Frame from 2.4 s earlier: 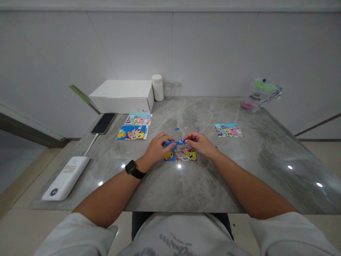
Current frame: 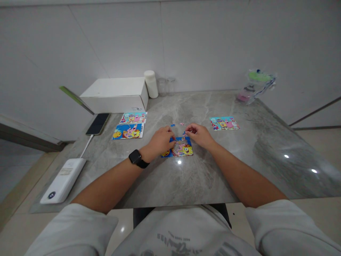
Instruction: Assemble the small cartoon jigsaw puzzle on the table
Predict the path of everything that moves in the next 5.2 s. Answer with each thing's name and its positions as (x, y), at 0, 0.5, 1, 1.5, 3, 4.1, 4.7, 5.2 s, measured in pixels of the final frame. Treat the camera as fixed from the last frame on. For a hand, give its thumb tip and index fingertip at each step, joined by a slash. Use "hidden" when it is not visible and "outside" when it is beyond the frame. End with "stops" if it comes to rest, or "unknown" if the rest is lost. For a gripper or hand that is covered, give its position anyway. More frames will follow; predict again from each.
blue puzzle piece: (184, 133) (187, 132) (186, 133) (181, 138) (179, 139) stops
pink-orange puzzle piece: hidden hidden (176, 142) (158, 137) (154, 138) stops
left hand: (175, 142)/(175, 141) (176, 143)/(175, 143) (175, 144)/(175, 144) (154, 138)/(154, 139) (181, 153)/(180, 146) (179, 152)/(182, 147) (165, 154)/(167, 146) (165, 150)/(166, 144)
right hand: (186, 133)/(186, 132) (188, 132)/(187, 131) (187, 133)/(186, 133) (182, 140)/(181, 140) (184, 140)/(181, 141) (186, 139)/(182, 138) (190, 149)/(187, 144) (196, 130)/(195, 127)

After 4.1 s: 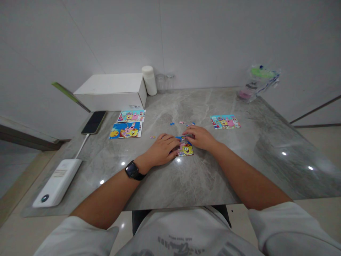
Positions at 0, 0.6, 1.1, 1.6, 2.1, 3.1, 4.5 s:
pink and white puzzle piece: (182, 122) (182, 122) (182, 122) (182, 122) (181, 120) (177, 138) (176, 143)
left hand: (179, 152)/(182, 147) (164, 154)/(166, 145) (164, 149)/(166, 143) (163, 141)/(164, 139) (163, 140)/(165, 137) (172, 155)/(176, 153) (175, 162)/(180, 158)
right hand: (186, 138)/(182, 137) (191, 148)/(187, 143) (197, 129)/(195, 126) (188, 120)/(187, 119) (183, 122)/(181, 121) (179, 141)/(178, 141) (178, 144)/(177, 145)

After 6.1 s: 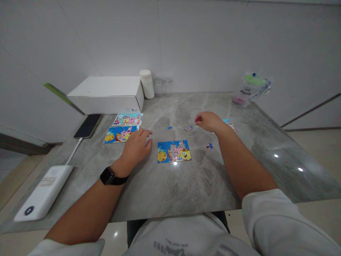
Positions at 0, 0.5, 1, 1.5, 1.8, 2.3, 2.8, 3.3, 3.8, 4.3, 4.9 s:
blue and pink puzzle piece: (191, 127) (191, 127) (190, 128) (183, 129) (180, 132) (176, 136) (176, 136) (175, 142) stops
left hand: (151, 140)/(153, 135) (144, 141)/(147, 138) (149, 141)/(150, 137) (152, 142)/(154, 138) (157, 144)/(160, 141) (168, 157)/(172, 155) (172, 161)/(176, 158) (174, 165)/(178, 161) stops
right hand: (197, 123)/(195, 123) (195, 126)/(192, 124) (192, 131)/(190, 129) (184, 130)/(183, 129) (182, 133)/(182, 132) (178, 138)/(172, 138) (176, 138)/(174, 136) (176, 144)/(176, 142) (177, 146)/(175, 145) stops

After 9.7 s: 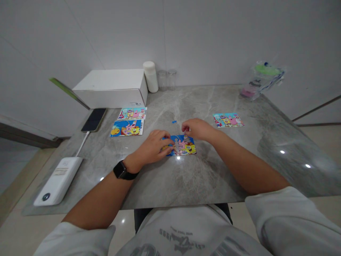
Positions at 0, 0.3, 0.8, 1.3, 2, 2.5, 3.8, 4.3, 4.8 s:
blue and pink puzzle piece: (185, 135) (181, 141) (184, 140) (177, 140) (176, 140) (176, 140) (180, 140) stops
left hand: (173, 150)/(175, 146) (170, 151)/(171, 145) (177, 156)/(179, 150) (180, 159)/(181, 148) stops
right hand: (186, 134)/(183, 134) (182, 144)/(179, 142) (186, 139)/(183, 138) (181, 139)/(176, 141) (181, 141)/(178, 144) (182, 141)/(178, 143) (181, 139)/(181, 140) (181, 139)/(181, 140) (184, 138)/(179, 137)

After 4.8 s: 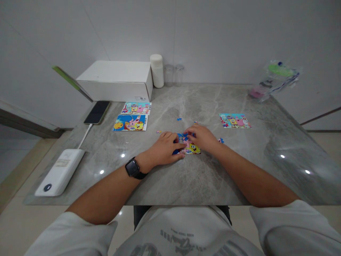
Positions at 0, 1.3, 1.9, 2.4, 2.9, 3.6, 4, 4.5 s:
right hand: (189, 136)/(183, 136) (188, 136)/(186, 137) (187, 138)/(185, 139) (186, 138)/(185, 138) (186, 138)/(185, 139) (193, 137)/(190, 137) (189, 140)/(186, 142) (186, 143)/(184, 142)

